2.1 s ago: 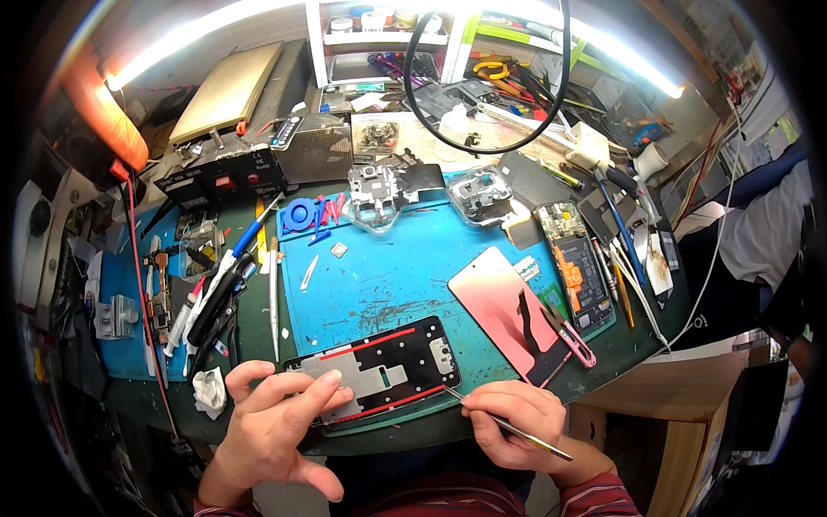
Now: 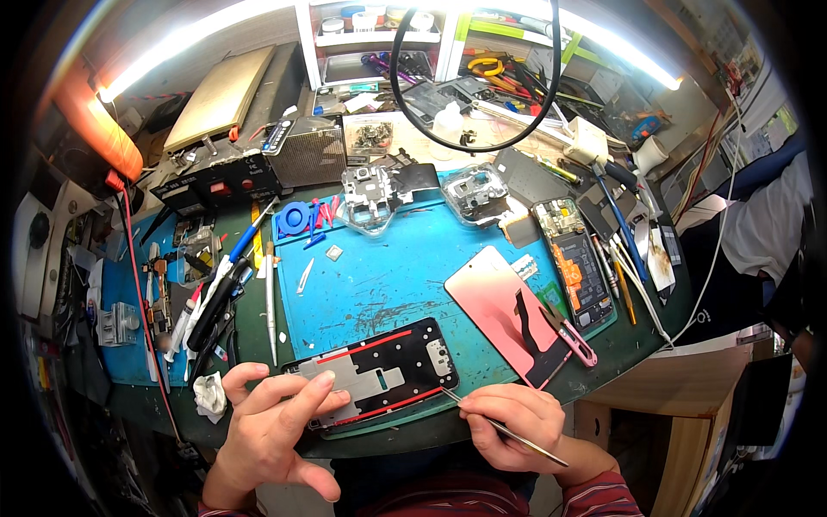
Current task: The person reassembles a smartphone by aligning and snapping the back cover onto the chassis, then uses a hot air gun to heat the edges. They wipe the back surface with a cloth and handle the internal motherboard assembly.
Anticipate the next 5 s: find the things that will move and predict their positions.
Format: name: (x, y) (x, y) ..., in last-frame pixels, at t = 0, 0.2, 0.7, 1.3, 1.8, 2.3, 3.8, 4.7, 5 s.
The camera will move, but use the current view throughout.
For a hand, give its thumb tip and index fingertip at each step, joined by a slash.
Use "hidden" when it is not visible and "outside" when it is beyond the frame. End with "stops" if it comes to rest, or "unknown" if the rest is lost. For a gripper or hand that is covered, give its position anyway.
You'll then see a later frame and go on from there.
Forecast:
metal tweezers: (504, 428) (504, 427) (504, 428) (505, 426) (502, 426) (503, 427) (444, 482) (516, 421) (518, 420)
red adhesive backing strip: (386, 407) (386, 407) (386, 407) (386, 407) (386, 407) (387, 407) (360, 425) hidden hidden
right hand: (473, 411)/(469, 404) (472, 412)/(469, 403) (470, 411)/(468, 403) (469, 411)/(470, 401) (471, 409)/(468, 403) (472, 406)/(467, 403) (415, 474)/(410, 472) (483, 413)/(493, 401) (485, 413)/(494, 401)

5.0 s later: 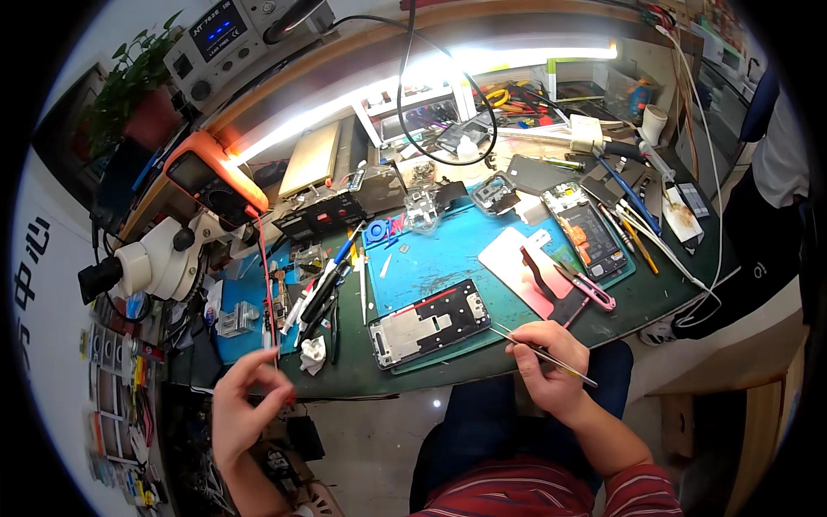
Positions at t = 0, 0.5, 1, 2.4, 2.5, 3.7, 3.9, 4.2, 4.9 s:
metal tweezers: (543, 354) (522, 296) (511, 297) (508, 297) (508, 297) hidden hidden (507, 299) (507, 298)
left hand: (285, 391)/(275, 349) (331, 416)/(334, 398) (428, 384)/(425, 335) stops
right hand: (515, 349)/(518, 335) (497, 299)/(493, 280) (489, 304)/(484, 291) stops

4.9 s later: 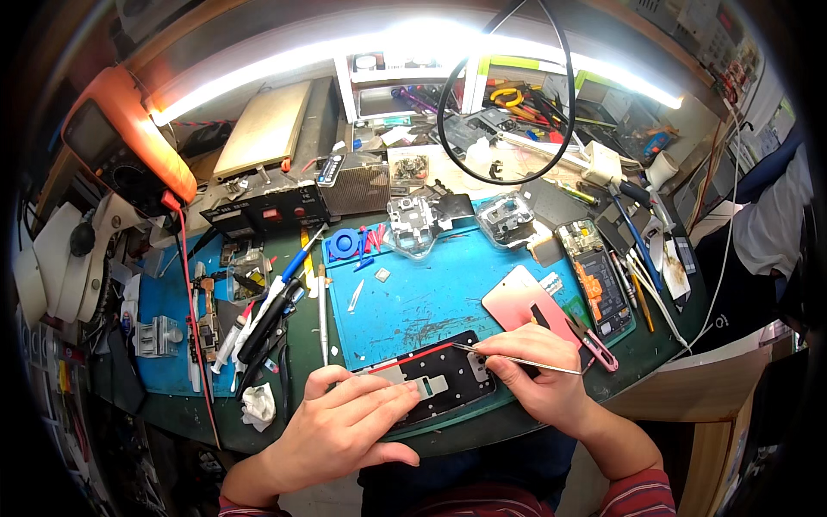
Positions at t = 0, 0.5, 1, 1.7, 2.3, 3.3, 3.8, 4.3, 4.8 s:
phone display panel with pink backing: (529, 309) (529, 309) (529, 309) (529, 309) (529, 309) (529, 309) (522, 297) (528, 314) (605, 444)
metal tweezers: (517, 359) (516, 359) (515, 359) (467, 403) (628, 285) (625, 307) stops
pink utility knife: (594, 345) (594, 345) (594, 345) (594, 345) (594, 345) (672, 291) hidden hidden hidden
red adhesive backing strip: (412, 357) (412, 357) (409, 358) (379, 374) hidden hidden hidden hidden hidden
left hand: (417, 461)/(413, 397) (419, 462)/(413, 397) (416, 458)/(412, 395) (354, 391)/(350, 378) (270, 492)/(265, 476) (435, 468)/(434, 462) (489, 486)/(482, 474) (529, 453)/(525, 427) (575, 488)/(577, 484)
right hand: (489, 362)/(486, 348) (488, 363)/(485, 346) (486, 364)/(481, 349) (431, 412)/(422, 391) (637, 313)/(628, 292) (669, 286)/(676, 281) (534, 370)/(574, 315) (553, 335)/(558, 316) (634, 484)/(594, 421)

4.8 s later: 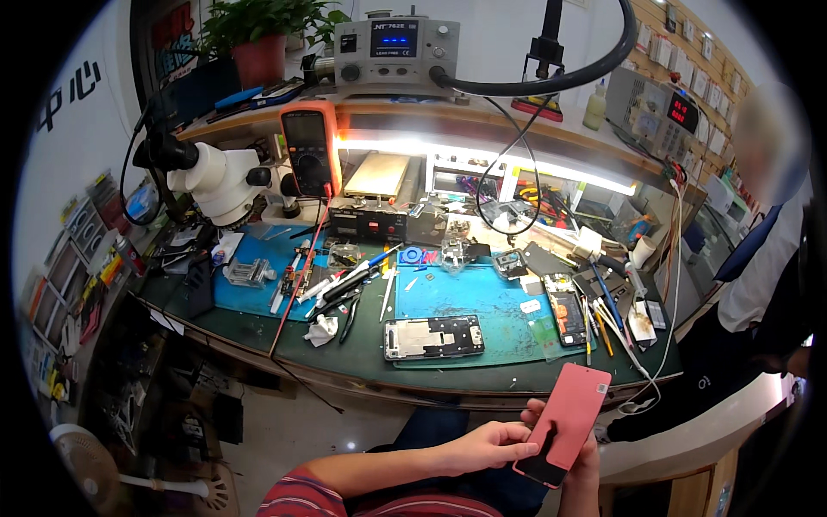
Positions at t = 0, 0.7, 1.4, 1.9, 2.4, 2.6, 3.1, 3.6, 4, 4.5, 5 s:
black and silver phone chassis: (434, 337) (431, 337) (424, 338) (438, 306) (453, 296) (445, 296) (469, 314) (482, 330) (477, 317) (485, 297) (472, 288)
phone display panel with pink backing: (565, 423) (590, 432) (587, 422) (580, 413) (574, 403) (569, 394) (569, 334) (530, 329) (517, 326) (491, 297) (478, 287)
left hand: (536, 444)/(540, 452) (428, 343)/(410, 315) (425, 350)/(411, 341) (438, 319)/(443, 311) (403, 252)/(469, 281) (406, 262)/(463, 275) (441, 302)/(478, 295) (473, 346)/(484, 306) (480, 349)/(488, 313) (480, 308)/(492, 290) (465, 294)/(479, 277)
right hand: (586, 442)/(556, 399) (601, 461)/(573, 413) (601, 450)/(575, 406) (593, 441)/(564, 399) (588, 428)/(561, 386) (587, 417)/(557, 377) (569, 368)/(566, 316) (514, 380)/(547, 318) (507, 378)/(538, 315) (491, 338)/(512, 282) (479, 328)/(498, 272)

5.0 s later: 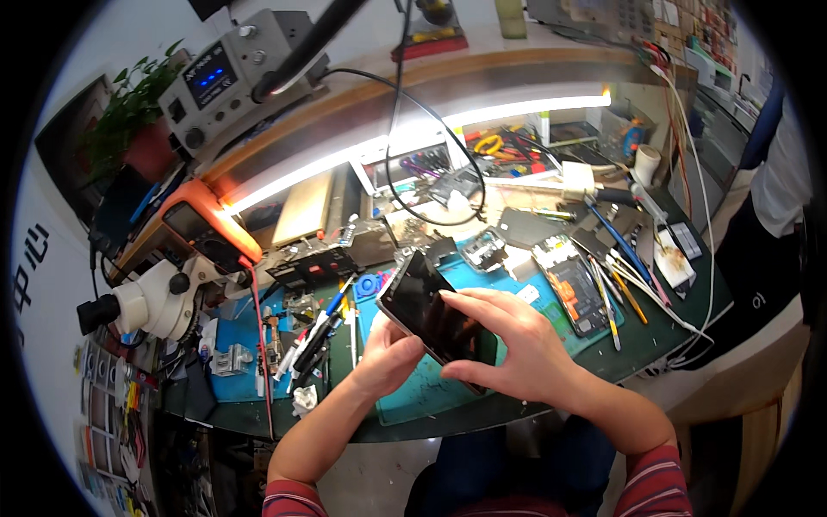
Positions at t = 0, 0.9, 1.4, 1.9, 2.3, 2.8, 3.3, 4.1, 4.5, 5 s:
phone display panel with pink backing: (438, 315) (435, 315) (436, 316) (436, 317) (437, 319) (438, 323) (441, 328) stops
left hand: (416, 340)/(441, 295) (435, 360)/(437, 276) (436, 363)/(436, 276) (437, 363)/(436, 278) (438, 365)/(437, 279) (438, 369)/(436, 278) (440, 374)/(433, 279) unknown

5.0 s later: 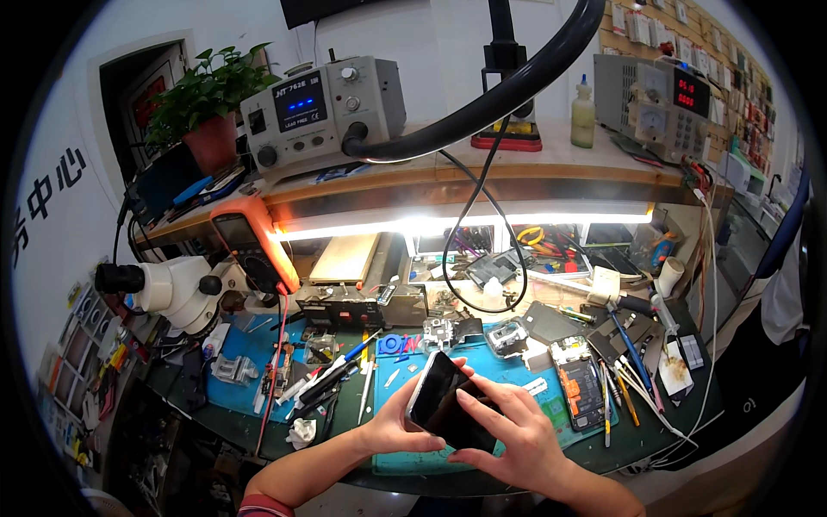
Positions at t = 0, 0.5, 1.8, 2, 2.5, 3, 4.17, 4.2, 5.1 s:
black and silver phone chassis: (447, 407) (447, 403) (417, 393) (416, 394) (448, 384) (460, 404) (447, 485) (447, 486) (434, 485)
phone display panel with pink backing: (452, 405) (452, 401) (417, 391) (417, 392) (449, 382) (458, 404) (446, 488) (447, 489) (433, 485)
left hand: (443, 447)/(457, 361) (444, 445)/(456, 360) (368, 368)/(431, 331) (363, 370)/(432, 332) (410, 374)/(440, 349) (443, 403)/(453, 382) (446, 479)/(454, 449) (446, 481)/(454, 451) (440, 493)/(428, 438)
right hand: (455, 457)/(462, 396) (453, 460)/(461, 395) (466, 423)/(448, 432) (466, 425)/(444, 432) (482, 433)/(480, 436) (490, 451)/(499, 457) (471, 504)/(467, 490) (471, 505)/(468, 490) (465, 506)/(465, 500)

